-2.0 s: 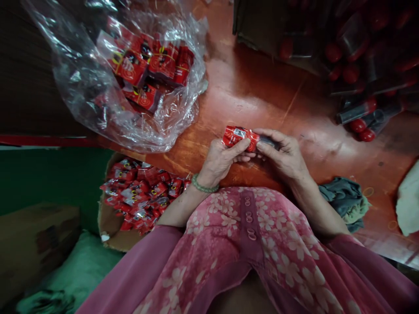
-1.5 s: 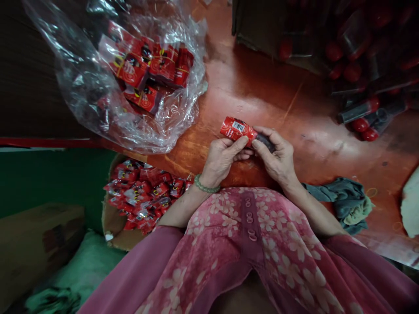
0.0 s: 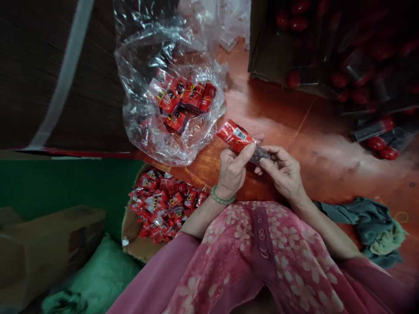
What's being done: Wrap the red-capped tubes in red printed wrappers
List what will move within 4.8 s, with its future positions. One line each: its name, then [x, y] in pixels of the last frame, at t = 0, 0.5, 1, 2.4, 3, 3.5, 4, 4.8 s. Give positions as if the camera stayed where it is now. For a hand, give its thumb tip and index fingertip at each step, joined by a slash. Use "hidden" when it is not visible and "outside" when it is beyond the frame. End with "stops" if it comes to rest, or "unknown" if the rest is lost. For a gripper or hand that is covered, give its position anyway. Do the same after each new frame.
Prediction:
red-capped tube: [258, 154] [257, 156] [260, 152] [221, 178] [157, 206] hidden hidden hidden
red printed wrapper: [236, 138] [235, 138] [246, 141] [215, 176] [150, 205] hidden hidden hidden
red-capped tube: [372, 130] [372, 130] [372, 130] [372, 130] [372, 130] hidden hidden [290, 131]
left hand: [253, 141]/[259, 144] [248, 142]/[249, 139] [264, 148]/[267, 147] [222, 181]/[237, 169] [172, 202]/[177, 197] [204, 211]/[205, 185] [269, 221]/[260, 216] [260, 162]/[260, 157]
right hand: [260, 161]/[258, 151] [258, 164]/[257, 154] [260, 158]/[263, 151] [228, 192]/[232, 177] [235, 188]/[231, 180] [364, 145]/[352, 128] [340, 137]/[347, 132] [300, 131]/[285, 124]

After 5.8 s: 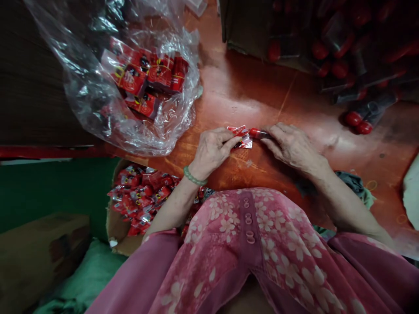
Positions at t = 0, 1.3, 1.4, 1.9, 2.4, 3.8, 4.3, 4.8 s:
red-capped tube: [261, 134] [267, 155] [272, 150] [262, 157] [260, 154] [250, 159] [251, 155] [251, 156]
red printed wrapper: [242, 140] [241, 152] [243, 152] [244, 161] [240, 158] [235, 164] [238, 158] [238, 159]
left hand: [242, 138]/[237, 148] [248, 159]/[241, 157] [249, 160]/[241, 159] [250, 162]/[242, 163] [244, 158]/[240, 160] [248, 171]/[247, 166] [248, 163]/[248, 157] [250, 163]/[254, 157]
right hand: [262, 140]/[260, 136] [272, 162]/[264, 154] [277, 159]/[266, 152] [268, 163]/[261, 158] [266, 161]/[257, 155] [257, 163]/[250, 164] stops

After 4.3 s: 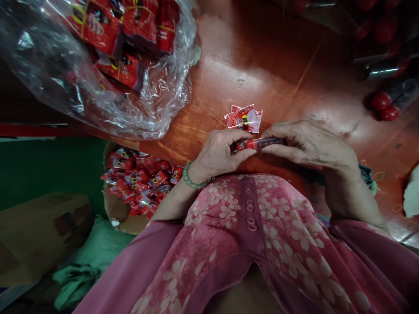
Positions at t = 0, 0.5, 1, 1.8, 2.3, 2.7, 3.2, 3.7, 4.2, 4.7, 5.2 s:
red-capped tube: [264, 144] [265, 143] [262, 136] [239, 129] [231, 136] [239, 144] [252, 148] [249, 142] [255, 131] [255, 132] [253, 129]
red printed wrapper: [244, 146] [245, 146] [231, 126] [200, 111] [196, 114] [208, 127] [223, 131] [228, 125] [240, 110] [241, 111] [239, 107]
left hand: [255, 151]/[254, 144] [257, 151]/[261, 144] [246, 143]/[244, 134] [221, 118]/[229, 114] [215, 129]/[222, 125] [228, 143]/[229, 135] [245, 155]/[245, 145] [248, 138]/[239, 127] [250, 133]/[247, 133] [250, 134]/[249, 140] [247, 127]/[248, 135]
right hand: [264, 148]/[256, 148] [263, 152]/[256, 150] [261, 141]/[252, 137] [234, 140]/[233, 109] [227, 149]/[221, 118] [232, 159]/[230, 120] [243, 163]/[244, 122] [241, 155]/[244, 117] [254, 143]/[248, 116] [251, 141]/[250, 126] [247, 136]/[246, 115]

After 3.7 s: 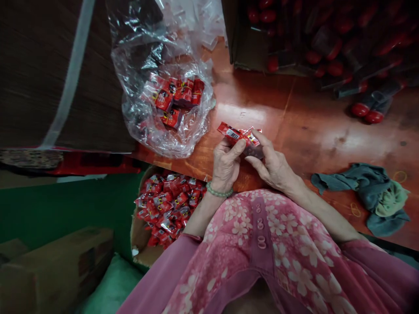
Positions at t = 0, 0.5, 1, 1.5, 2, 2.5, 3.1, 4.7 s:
red-capped tube: [252, 149] [255, 140] [255, 141] [253, 138] [250, 137] [247, 138] hidden hidden
red printed wrapper: [234, 135] [241, 126] [243, 127] [240, 124] [237, 126] [244, 135] hidden hidden
red printed wrapper: [245, 131] [245, 131] [245, 131] [245, 131] [245, 131] [245, 131] [245, 131] [249, 160]
left hand: [247, 140]/[243, 138] [248, 137]/[249, 143] [249, 138]/[252, 148] [246, 134]/[251, 144] [245, 127]/[252, 136] [251, 140]/[261, 146] unknown
right hand: [247, 159]/[246, 132] [255, 147]/[249, 132] [252, 146]/[252, 139] [249, 143]/[248, 131] [247, 145]/[252, 136] [248, 152]/[262, 147] [255, 147]/[253, 137] [243, 156]/[248, 160]

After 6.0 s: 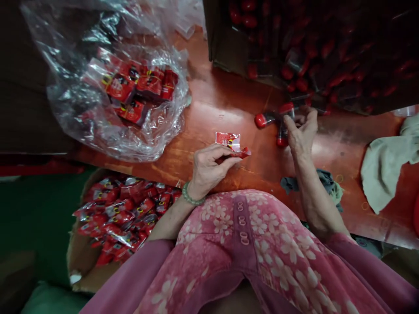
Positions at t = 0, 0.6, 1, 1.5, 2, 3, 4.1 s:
red-capped tube: hidden [256, 152] [254, 163] [255, 165] [256, 162] [238, 147] [236, 156]
red printed wrapper: [238, 154] [236, 157] [237, 167] [236, 168] [238, 163] [214, 136] [217, 141]
left hand: [241, 159]/[236, 159] [238, 161]/[233, 160] [242, 167]/[240, 169] [247, 172]/[245, 169] [249, 167]/[245, 172] [229, 142]/[228, 142] [226, 152]/[227, 151]

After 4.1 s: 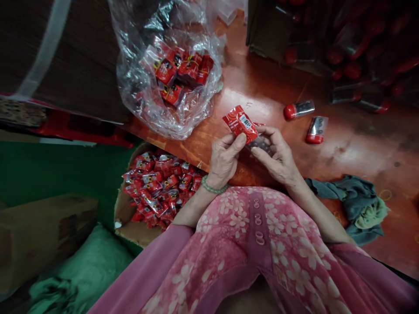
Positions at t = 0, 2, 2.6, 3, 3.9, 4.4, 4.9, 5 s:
red-capped tube: [299, 109] [299, 109] [299, 109] [295, 108] [279, 131] [268, 149] [264, 156] [265, 157]
red printed wrapper: [251, 131] [251, 131] [248, 124] [250, 126] [254, 135] [253, 150] [249, 157] [250, 157]
left hand: [248, 134]/[249, 135] [163, 185]/[155, 179] [252, 138]/[259, 132] [260, 136]/[258, 134] [258, 139]/[254, 139] [260, 152]/[258, 151] [260, 159]/[260, 158] [261, 161]/[261, 160]
right hand: [252, 151]/[252, 132] [256, 143]/[254, 135] [256, 139]/[251, 139] [296, 121]/[285, 112] [281, 138]/[270, 131] [269, 154]/[255, 145] [265, 161]/[256, 157] [266, 162]/[259, 161]

